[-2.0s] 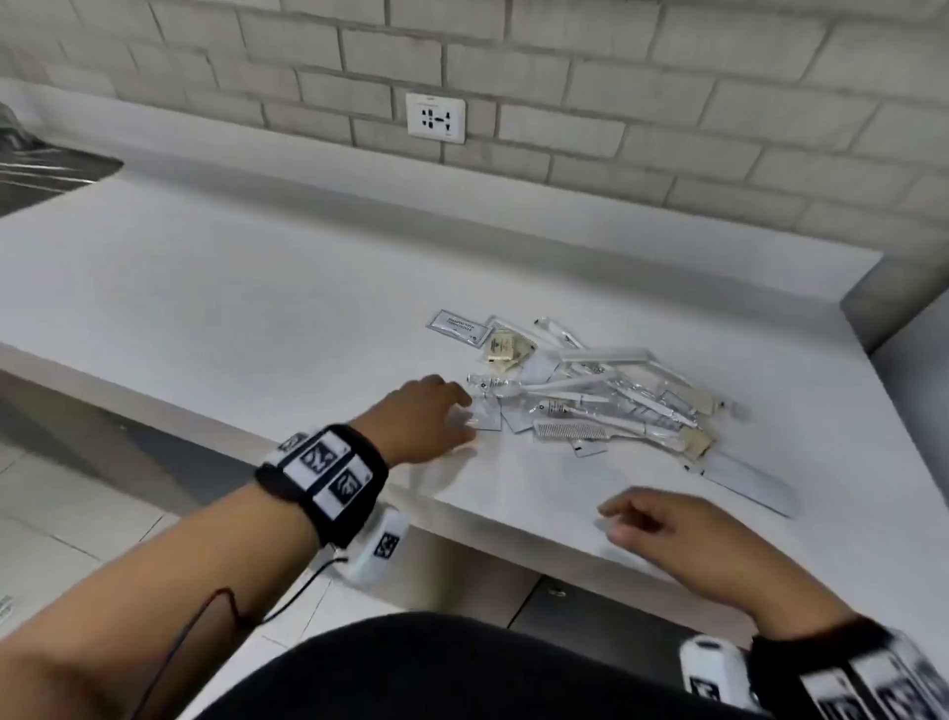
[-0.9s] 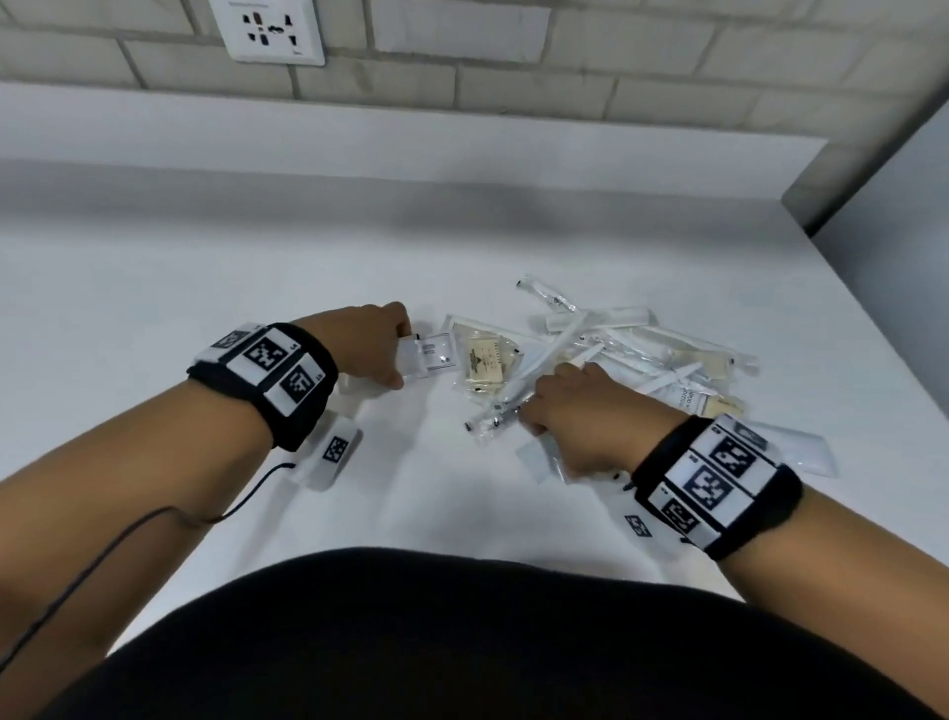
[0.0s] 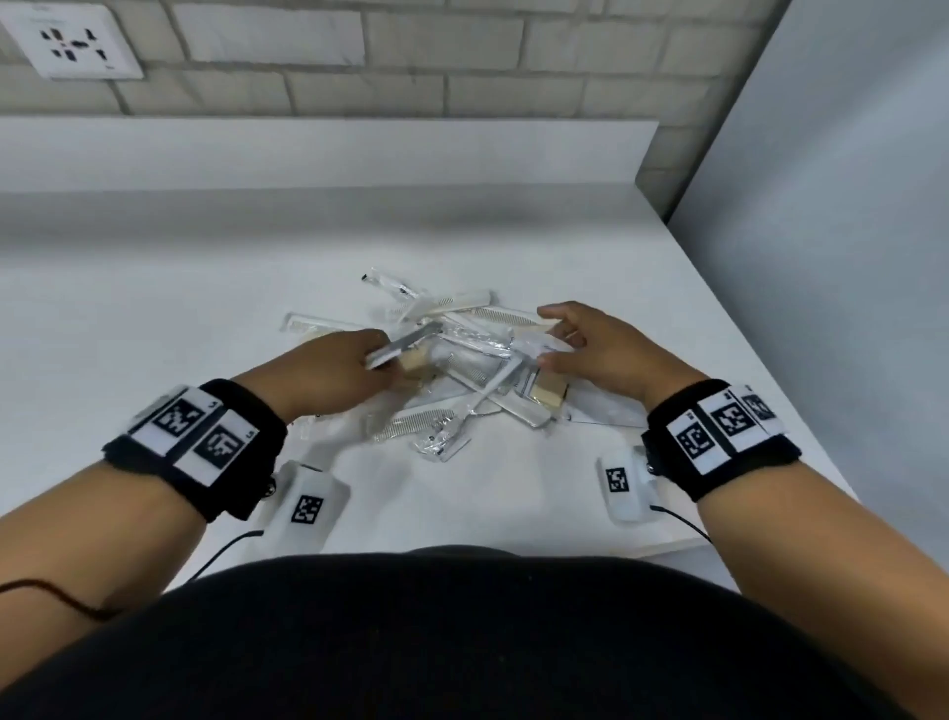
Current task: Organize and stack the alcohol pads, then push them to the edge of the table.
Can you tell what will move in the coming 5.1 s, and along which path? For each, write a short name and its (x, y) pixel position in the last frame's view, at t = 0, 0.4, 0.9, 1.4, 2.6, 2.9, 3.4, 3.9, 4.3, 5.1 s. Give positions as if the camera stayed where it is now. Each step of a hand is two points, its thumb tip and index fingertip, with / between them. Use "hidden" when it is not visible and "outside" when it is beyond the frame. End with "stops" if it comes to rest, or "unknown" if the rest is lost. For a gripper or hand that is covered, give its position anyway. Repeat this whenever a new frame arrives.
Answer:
stack of printed alcohol pad sachets: (400, 346) (389, 330) (511, 335) (530, 333) (227, 311) (288, 288) (318, 262) (334, 274) (310, 267) (299, 257)
left hand: (401, 371)/(385, 377) (394, 349)/(370, 355) (501, 353)/(489, 336) (524, 361)/(507, 330) (236, 302)/(258, 302) (281, 261)/(323, 268) (324, 281)/(341, 262) (351, 303)/(357, 274) (314, 289)/(310, 277) (290, 236)/(310, 266)
right hand: (537, 362)/(535, 318) (618, 416)/(617, 399) (585, 408)/(589, 369) (583, 372)/(609, 324) (436, 283)/(445, 271) (315, 296)/(324, 293) (345, 207)/(334, 230) (353, 234)/(357, 241) (374, 262)/(355, 225) (364, 237)/(350, 246)

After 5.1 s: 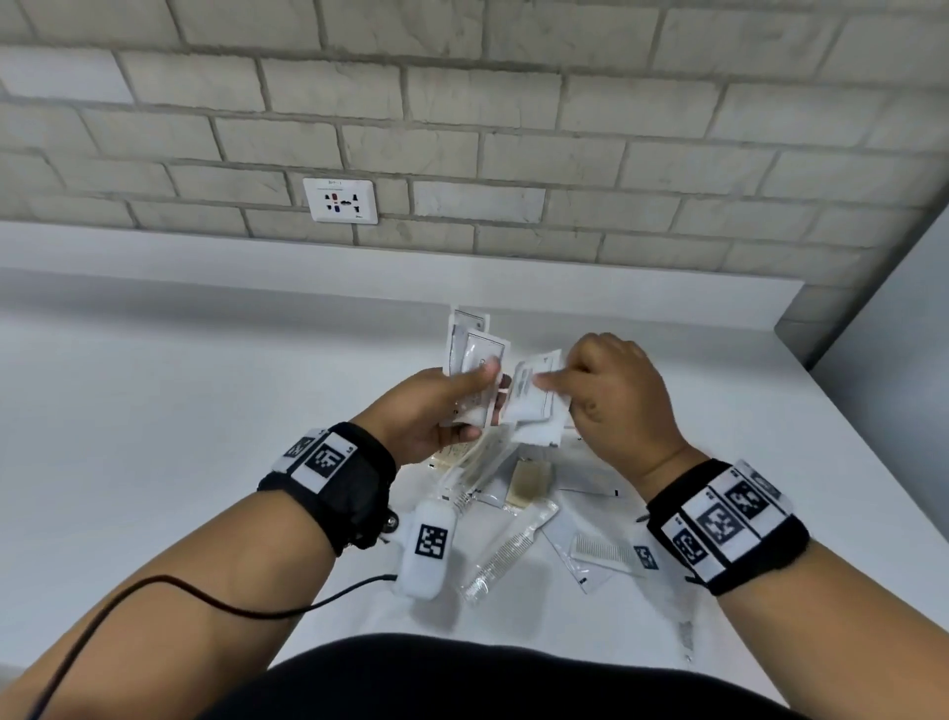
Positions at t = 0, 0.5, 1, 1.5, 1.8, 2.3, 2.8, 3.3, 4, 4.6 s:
stack of printed alcohol pad sachets: (501, 382) (480, 381) (508, 385) (501, 403) (512, 393) (566, 386) (539, 387) (569, 386) (568, 408) (612, 408)
left hand: (498, 365)/(505, 389) (485, 405)/(486, 391) (488, 392)/(497, 392) (499, 404)/(511, 397) (477, 378)/(495, 382) (482, 389)/(508, 388) (495, 400)/(505, 420) (499, 409)/(500, 413) (509, 397)/(514, 427) (510, 403)/(511, 393)
right hand: (562, 375)/(543, 378) (580, 384)/(565, 385) (542, 395)/(565, 399) (521, 408)/(508, 396) (513, 399)/(517, 385) (550, 396)/(548, 370) (535, 390)/(532, 369) (545, 394)/(551, 370) (575, 428)/(567, 407) (592, 407)/(585, 402)

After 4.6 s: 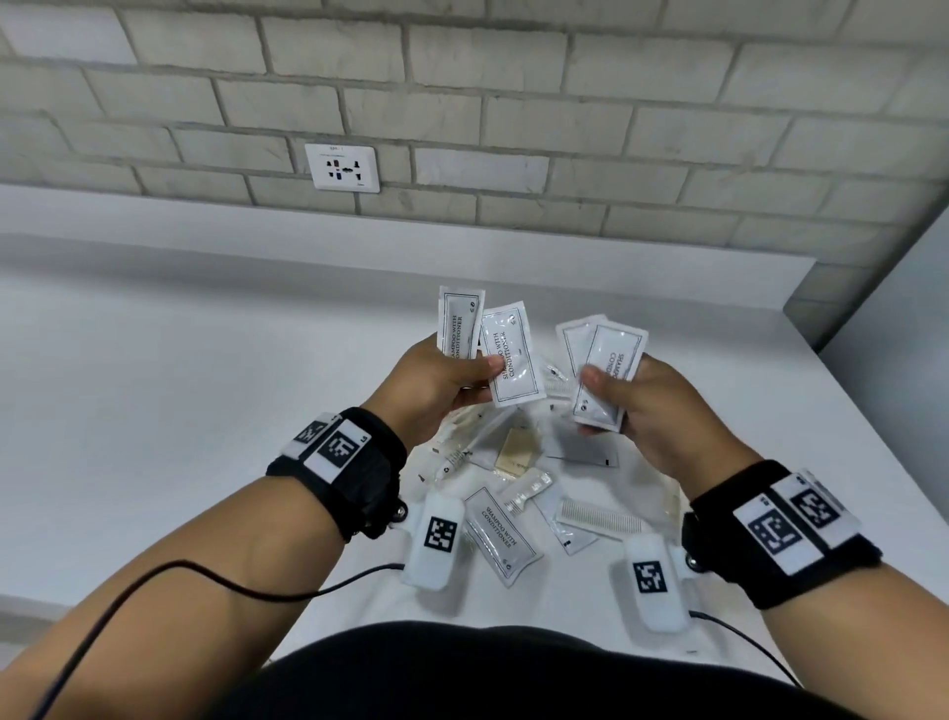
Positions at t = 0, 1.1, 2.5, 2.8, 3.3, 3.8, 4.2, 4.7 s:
stack of printed alcohol pad sachets: (601, 371) (579, 423) (532, 336) (499, 336) (452, 342) (421, 346) (384, 364) (338, 356)
left hand: (498, 365)/(500, 355) (505, 471)/(479, 463) (473, 286)/(476, 305) (477, 277)/(426, 276) (478, 326)/(487, 324) (439, 310)/(467, 319) (394, 298)/(434, 335) (344, 288)/(389, 323)
right hand: (580, 370)/(574, 365) (563, 441)/(567, 413) (515, 333)/(519, 316) (497, 316)/(492, 313) (430, 388)/(480, 250) (397, 417)/(420, 233) (336, 417)/(359, 254) (300, 400)/(326, 255)

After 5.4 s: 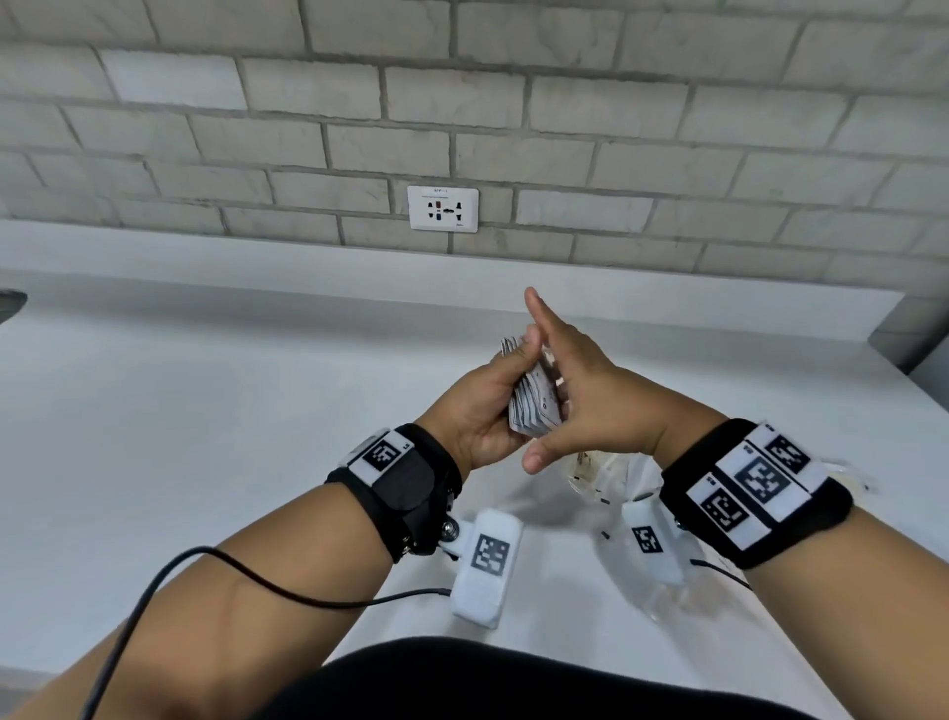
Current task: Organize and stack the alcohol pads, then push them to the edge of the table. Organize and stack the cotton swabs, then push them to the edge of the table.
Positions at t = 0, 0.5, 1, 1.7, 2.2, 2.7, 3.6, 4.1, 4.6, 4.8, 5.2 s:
stack of printed alcohol pad sachets: (531, 392) (514, 354) (499, 457) (505, 429) (526, 335) (530, 319) stops
bunch of plain white sachets: hidden hidden hidden hidden hidden hidden hidden hidden (742, 489) (747, 494) (718, 494)
left hand: (537, 324)/(571, 341) (540, 346)/(522, 304) (491, 494)/(496, 446) (491, 447)/(495, 420) (517, 352)/(514, 337) (520, 333)/(528, 307) (512, 321)/(503, 303) (508, 334)/(484, 321) (610, 422)/(607, 423) (626, 435)/(633, 433) (681, 492)/(671, 483)
right hand: (516, 461)/(529, 287) (514, 424)/(504, 388) (522, 480)/(517, 451) (525, 452)/(520, 427) (539, 356)/(541, 343) (539, 339)/(536, 308) (550, 321)/(552, 316) (587, 347)/(587, 335) (738, 445)/(725, 437) (766, 493)/(753, 490) (735, 517)/(731, 477)

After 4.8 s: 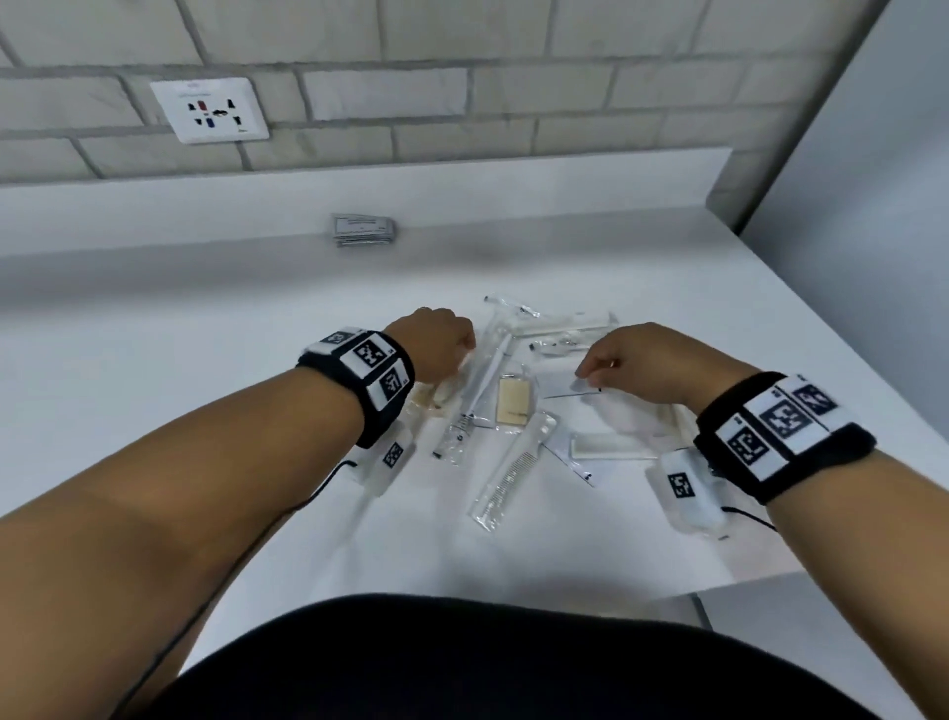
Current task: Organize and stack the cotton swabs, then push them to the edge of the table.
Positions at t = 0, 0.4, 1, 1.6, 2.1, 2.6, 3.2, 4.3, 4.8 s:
bunch of plain white sachets: (569, 384) (553, 388) (569, 427) (564, 432) (541, 408) (709, 316) (726, 390) (503, 313) (465, 314)
left hand: (459, 350)/(471, 344) (512, 396)/(502, 390) (491, 406)/(466, 403) (512, 405)/(504, 376) (510, 413)/(490, 399) (494, 346)/(483, 334) (680, 325)/(675, 340) (520, 322)/(535, 310) (483, 332)/(490, 318)
right hand: (586, 380)/(578, 378) (568, 406)/(566, 368) (572, 443)/(577, 423) (573, 466)/(578, 421) (572, 444)/(570, 428) (722, 341)/(689, 305) (727, 424)/(735, 393) (526, 313)/(543, 316) (498, 292)/(515, 304)

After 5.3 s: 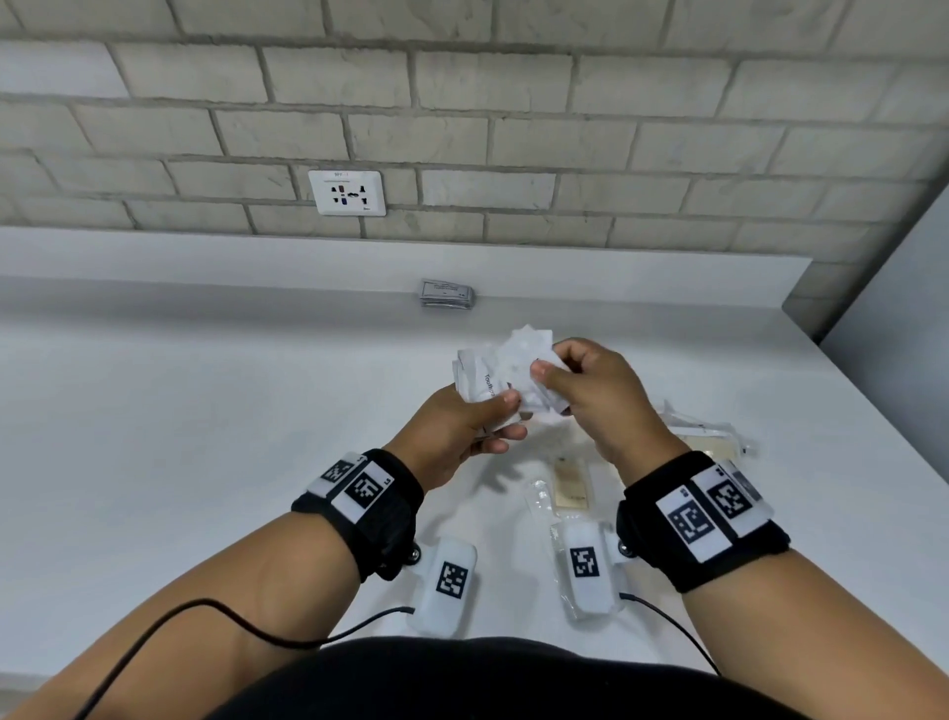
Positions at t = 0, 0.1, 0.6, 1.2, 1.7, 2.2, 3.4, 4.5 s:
bunch of plain white sachets: (509, 371) (544, 353) (510, 375) (546, 391) (517, 391) (560, 371) (541, 377) (542, 389)
left hand: (515, 391)/(524, 387) (500, 376)/(515, 377) (513, 386)/(523, 379) (510, 398)/(531, 397) (528, 416)/(544, 403) (504, 393)/(520, 392) (502, 365)/(524, 393) (514, 361)/(506, 383)
right hand: (534, 363)/(542, 375) (554, 347)/(559, 358) (532, 370)/(542, 377) (527, 374)/(540, 367) (514, 373)/(522, 384) (541, 371)/(541, 362) (530, 361)/(529, 364) (529, 406)/(533, 379)

